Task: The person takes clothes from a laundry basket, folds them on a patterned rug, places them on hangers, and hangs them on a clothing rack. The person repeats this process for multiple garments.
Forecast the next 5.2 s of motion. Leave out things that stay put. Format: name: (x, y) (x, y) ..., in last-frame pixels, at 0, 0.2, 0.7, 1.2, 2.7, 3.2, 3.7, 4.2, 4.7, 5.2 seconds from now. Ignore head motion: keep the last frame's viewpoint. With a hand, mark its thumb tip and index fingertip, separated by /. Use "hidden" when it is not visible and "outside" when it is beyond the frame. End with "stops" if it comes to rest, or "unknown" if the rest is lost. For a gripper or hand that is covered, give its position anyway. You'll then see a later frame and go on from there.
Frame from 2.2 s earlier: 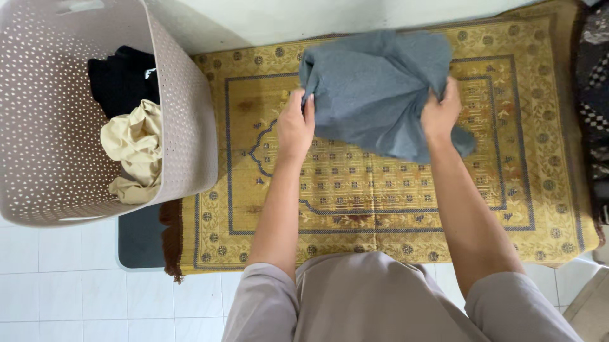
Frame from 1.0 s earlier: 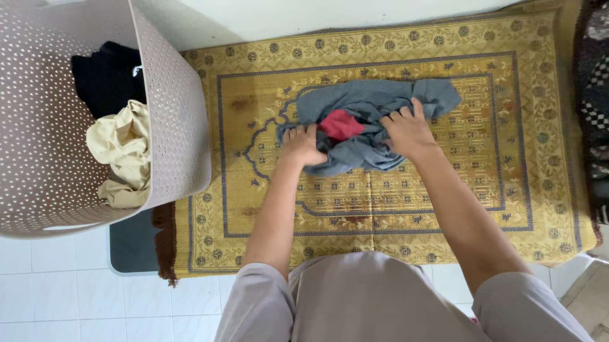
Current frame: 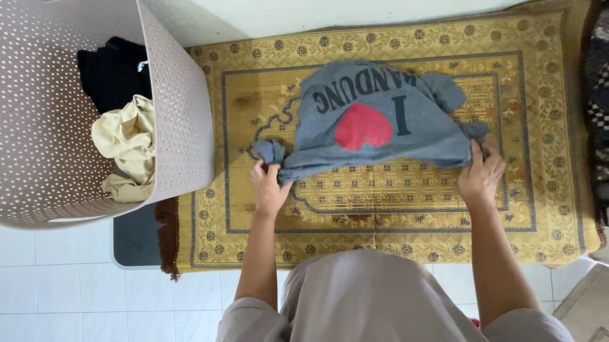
grey shirt with red heart print: (369, 122) (370, 127) (370, 125) (367, 128) (364, 162) (366, 145) stops
left hand: (295, 181)/(279, 168) (293, 198)/(276, 182) (341, 166)/(342, 159) (350, 177)/(333, 155) (345, 251)/(335, 245) (344, 279)/(331, 258) (362, 281)/(355, 254) (385, 276)/(369, 254) (502, 233)/(489, 213) (586, 252)/(592, 229)
right hand: (471, 166)/(475, 142) (471, 185)/(479, 163) (413, 159)/(412, 150) (391, 182)/(414, 156) (402, 229)/(415, 229) (416, 270)/(423, 248) (413, 286)/(423, 262) (443, 286)/(447, 263) (552, 247)/(558, 233) outside

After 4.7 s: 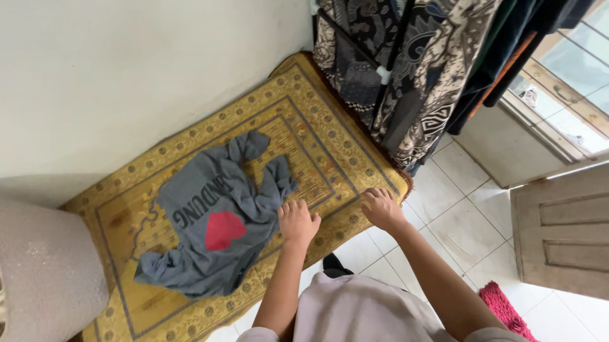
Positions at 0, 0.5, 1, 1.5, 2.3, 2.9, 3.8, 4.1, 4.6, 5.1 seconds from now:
left hand: (316, 215)/(301, 207) (373, 196)/(365, 180) (463, 160)/(457, 142) (512, 103)/(510, 87) outside outside outside outside outside outside
right hand: (363, 206)/(362, 195) (416, 187)/(416, 180) (481, 158)/(478, 154) (527, 103)/(522, 98) outside outside outside outside outside outside

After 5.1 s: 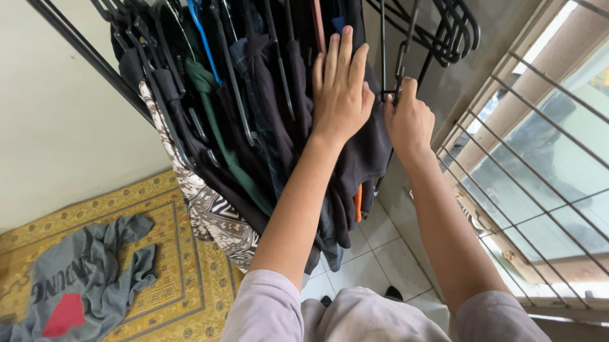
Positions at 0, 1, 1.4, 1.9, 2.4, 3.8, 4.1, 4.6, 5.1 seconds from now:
grey shirt with red heart print: (81, 280) (81, 280) (81, 280) (81, 280) (81, 280) (81, 280) (97, 275) (76, 272) (78, 265)
black plastic hanger: (395, 52) (405, 125) (420, 164) (349, 253) (206, 303) (132, 305) (125, 287) (84, 249) (111, 278)
left hand: (361, 81)/(361, 44) (335, 197)/(334, 180) (294, 256)/(290, 237) (254, 294)/(213, 281) (162, 312)/(115, 302) (104, 341)/(75, 325) (92, 337)/(85, 332) (55, 299)/(56, 299) (49, 301)/(53, 281)
right hand: (390, 97)/(405, 84) (400, 168)/(414, 169) (424, 218)/(430, 217) (408, 293)/(408, 289) (273, 308)/(278, 301) (148, 325)/(144, 279) (142, 304)/(140, 265) (71, 291)/(94, 262) (92, 265)/(96, 262)

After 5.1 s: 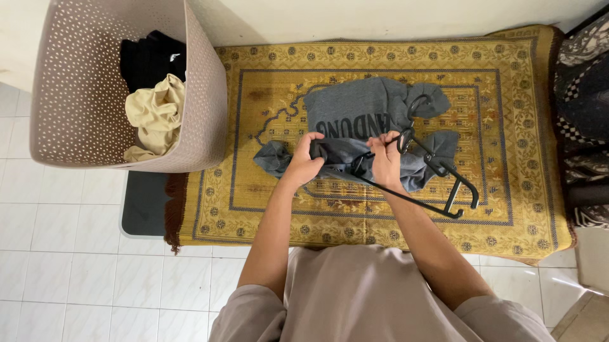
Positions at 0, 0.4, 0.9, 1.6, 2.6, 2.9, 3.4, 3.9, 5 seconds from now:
black plastic hanger: (414, 171) (387, 141) (370, 111) (367, 135) (363, 140) (365, 138) (368, 140) (366, 142) (357, 175)
left hand: (319, 161)/(321, 138) (315, 147)/(313, 132) (321, 137)/(319, 131) (309, 125)/(314, 115) (311, 136)/(304, 133) (308, 132)/(300, 130) (310, 147)/(317, 129) (338, 137)/(339, 131) (334, 183)/(325, 166)
right hand: (375, 139)/(385, 139) (372, 149)/(375, 141) (373, 145)/(371, 144) (404, 145)/(402, 147) (380, 144)/(393, 149) (386, 135)/(399, 144) (393, 133)/(407, 143) (361, 147)/(372, 148) (379, 183)/(382, 170)

